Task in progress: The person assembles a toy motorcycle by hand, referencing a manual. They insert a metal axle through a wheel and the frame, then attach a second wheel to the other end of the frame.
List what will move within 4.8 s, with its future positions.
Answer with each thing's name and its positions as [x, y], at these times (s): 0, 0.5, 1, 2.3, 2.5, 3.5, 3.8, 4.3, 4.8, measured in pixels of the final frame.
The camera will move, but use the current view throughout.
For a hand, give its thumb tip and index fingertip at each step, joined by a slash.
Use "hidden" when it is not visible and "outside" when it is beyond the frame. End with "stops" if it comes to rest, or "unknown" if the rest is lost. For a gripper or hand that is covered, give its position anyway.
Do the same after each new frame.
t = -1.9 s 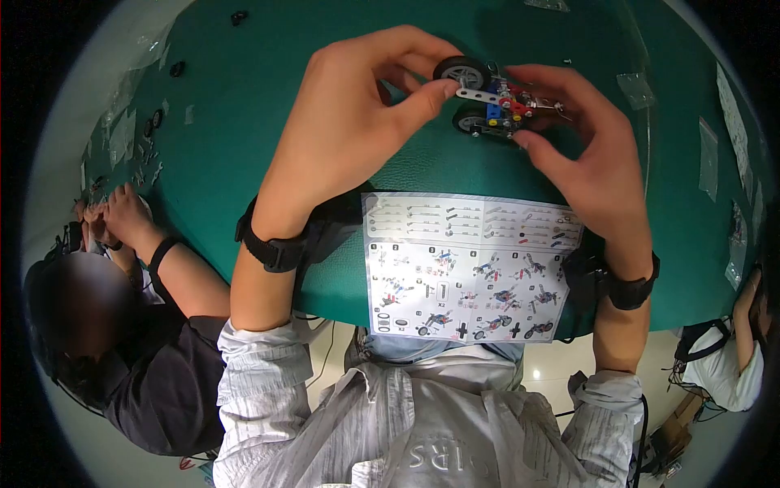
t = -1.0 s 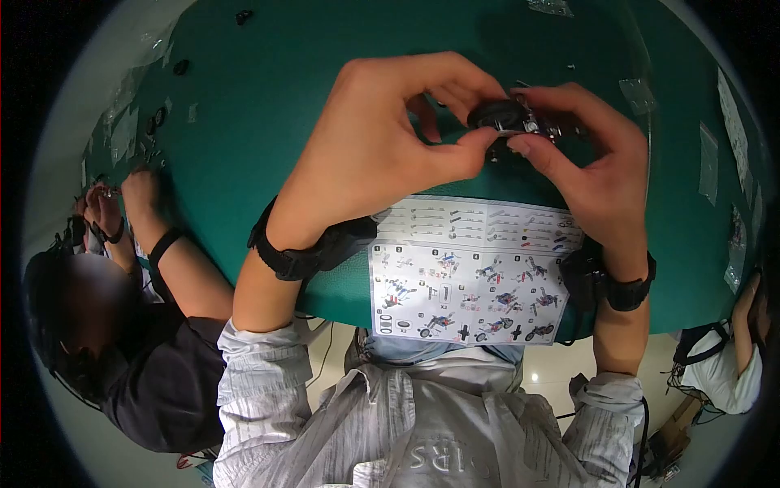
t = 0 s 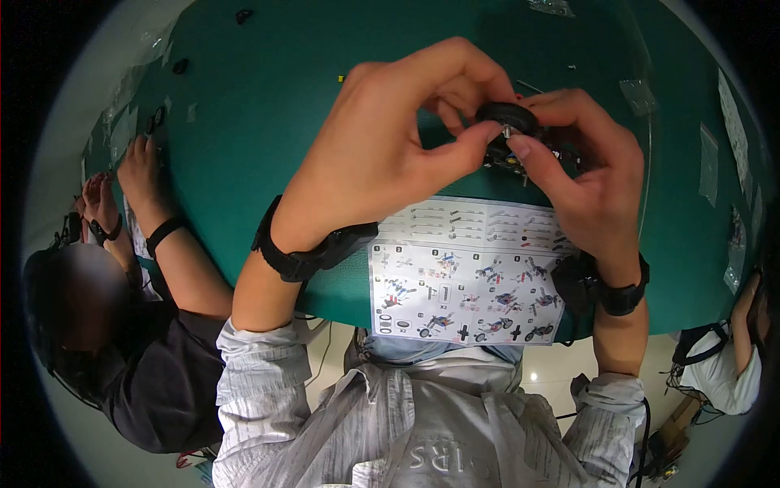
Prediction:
toy motorcycle: [526, 139] [525, 139] [522, 144] [512, 155] [515, 163] [526, 161] [532, 161] [524, 160] [542, 160]
left hand: [482, 132]/[496, 93] [484, 129]/[496, 92] [429, 119]/[433, 92] [476, 139]/[487, 111] [475, 144]/[487, 124] [484, 159]/[478, 117] [468, 154]/[487, 115] [482, 157]/[482, 117] [485, 154]/[486, 115]
right hand: [514, 141]/[526, 122] [516, 135]/[531, 121] [521, 129]/[533, 121] [509, 139]/[510, 131] [511, 138]/[509, 133] [511, 160]/[520, 138] [518, 159]/[527, 138] [532, 167]/[535, 144] [532, 158]/[542, 139]

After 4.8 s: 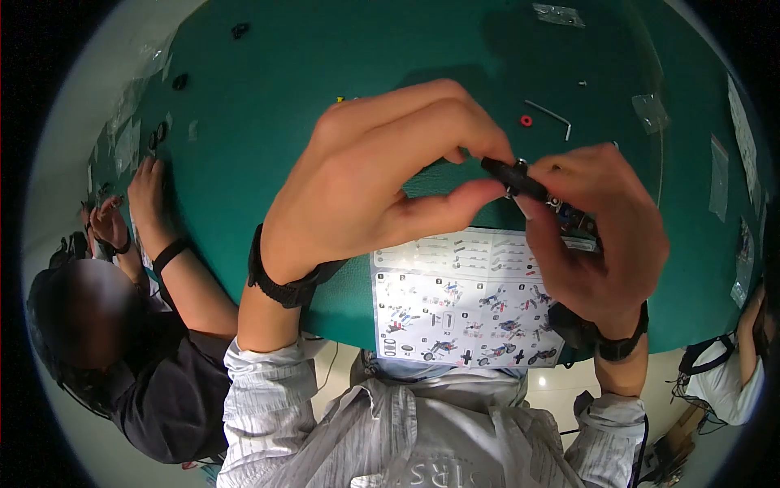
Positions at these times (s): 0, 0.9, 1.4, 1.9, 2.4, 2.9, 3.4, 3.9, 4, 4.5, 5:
toy motorcycle: [544, 199] [534, 186] [549, 249] [547, 235] [500, 189] [504, 188] [507, 193] stops
left hand: [482, 191]/[484, 150] [489, 190]/[515, 139] [483, 318]/[484, 288] [493, 296]/[499, 240] [458, 148]/[482, 114] [485, 167]/[491, 129] [496, 160]/[492, 130] [495, 158]/[496, 133] [496, 159]/[500, 132] [499, 158]/[500, 125] [490, 154]/[497, 129]
right hand: [533, 193]/[544, 178] [541, 184]/[547, 160] [539, 319]/[549, 313] [524, 295]/[549, 271] [503, 177]/[513, 157] [516, 164]/[516, 145] [508, 154]/[510, 144] [510, 159]/[508, 151] [508, 155]/[505, 151] [511, 161]/[507, 153] [506, 161]/[503, 154]

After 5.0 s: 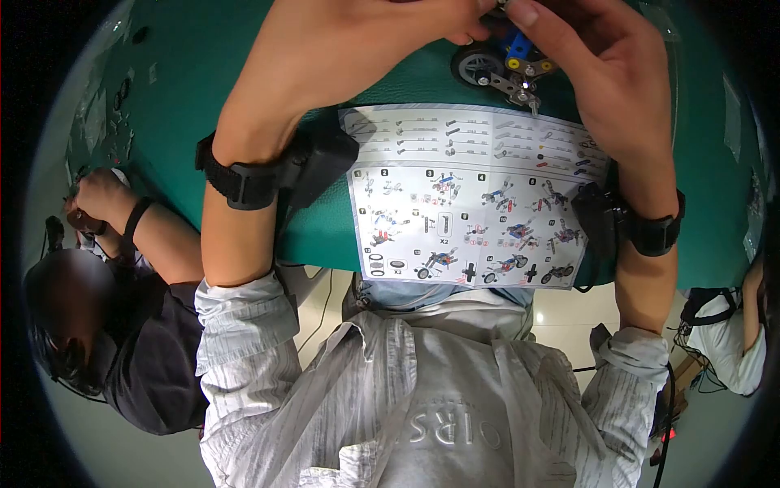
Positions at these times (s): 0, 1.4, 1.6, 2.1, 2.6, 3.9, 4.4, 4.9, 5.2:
toy motorcycle: [516, 54] [628, 12] [613, 11] [596, 14] [527, 44] [517, 66] [525, 65] stops
small silver nut: outside outside outside outside [517, 4] [502, 22] [506, 20] [510, 19] [513, 18]
left hand: outside outside outside outside [467, 9]/outside [475, 26]/[478, 0] [488, 35]/[485, 9] [489, 28]/[492, 7] [486, 25]/outside
right hand: [512, 5]/[507, 4] outside outside outside [519, 18]/[525, 8] [510, 40]/[519, 31] [524, 34]/[525, 27] [525, 41]/[526, 30] [526, 42]/[525, 33]

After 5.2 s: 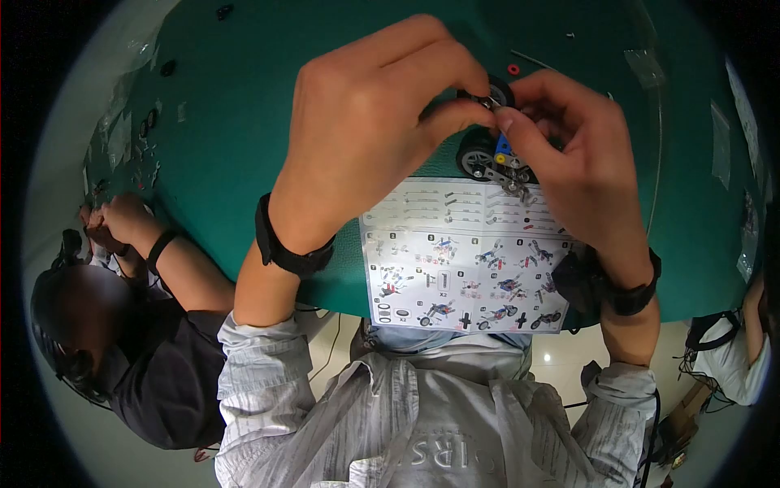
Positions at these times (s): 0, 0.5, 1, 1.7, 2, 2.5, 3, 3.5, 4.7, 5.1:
toy motorcycle: [503, 143] [503, 137] [506, 132] [511, 123] [513, 122] [510, 121] [510, 123] [505, 127] [512, 121] [522, 121]
small silver nut: [489, 102] [491, 98] [492, 96] [492, 94] [484, 92] [487, 90] [490, 86] hidden hidden hidden
left hand: [468, 109]/[462, 89] [465, 106]/[465, 87] [467, 103]/[473, 90] [458, 101]/[459, 86] [450, 98]/[458, 81] [454, 98]/[464, 85] [459, 93]/[476, 75] [464, 98]/[481, 75] [465, 97]/[472, 83] [471, 105]/[483, 91]
right hand: [504, 118]/[504, 107] [505, 108]/[506, 101] [506, 104]/[509, 99] [502, 99]/[512, 88] [503, 102]/[511, 93] [506, 100]/[509, 90] [506, 98]/[508, 89] [503, 97]/[505, 92] [509, 100]/[515, 91] [517, 103]/[525, 89]

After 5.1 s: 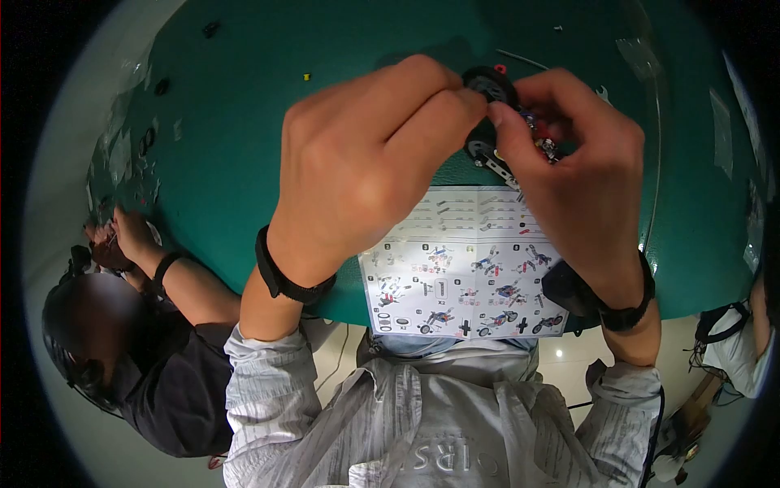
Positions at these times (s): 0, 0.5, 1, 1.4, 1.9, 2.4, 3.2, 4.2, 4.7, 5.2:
toy motorcycle: [509, 129] [507, 132] [524, 123] [504, 134] [502, 135] [515, 126] [499, 134] [481, 141] [501, 121] [517, 78]
left hand: [456, 116]/[466, 103] [446, 112]/[463, 96] [335, 107]/[335, 84] [447, 142]/[451, 81] [443, 138]/[447, 98] [453, 152]/[416, 103] [435, 154]/[446, 94] [443, 167]/[434, 119] [435, 164]/[429, 114] [440, 120]/[431, 41]
right hand: [504, 111]/[512, 96] [499, 113]/[509, 104] [523, 88]/[531, 85] [491, 134]/[492, 98] [496, 148]/[499, 97] [493, 155]/[496, 73] [476, 157]/[491, 101] [490, 156]/[494, 115] [502, 143]/[499, 75] [511, 79]/[507, 55]

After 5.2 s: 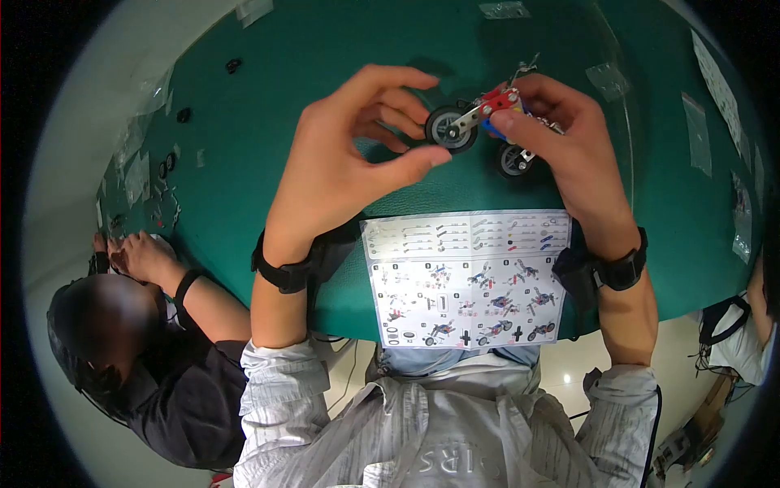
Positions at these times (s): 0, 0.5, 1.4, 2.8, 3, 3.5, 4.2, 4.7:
toy motorcycle: [497, 120] [494, 122] [476, 136] [508, 121] [502, 133] [490, 133] [495, 131] [490, 124]
small silver nut: hidden hidden hidden [354, 196] [391, 172] [444, 136] [426, 126] hidden
left hand: [438, 157]/[429, 93] [387, 199]/[370, 157] [439, 167]/[431, 126] [336, 200]/[334, 186] [374, 182]/[374, 165] [427, 143]/[418, 134] [411, 131]/[411, 131] [423, 123]/[440, 105]
right hand: [493, 121]/[490, 100] [486, 120]/[485, 102] [474, 148]/[469, 123] [494, 121]/[494, 110] [485, 140]/[494, 122] [470, 143]/[477, 115] [487, 121]/[484, 109] [485, 127]/[489, 104]

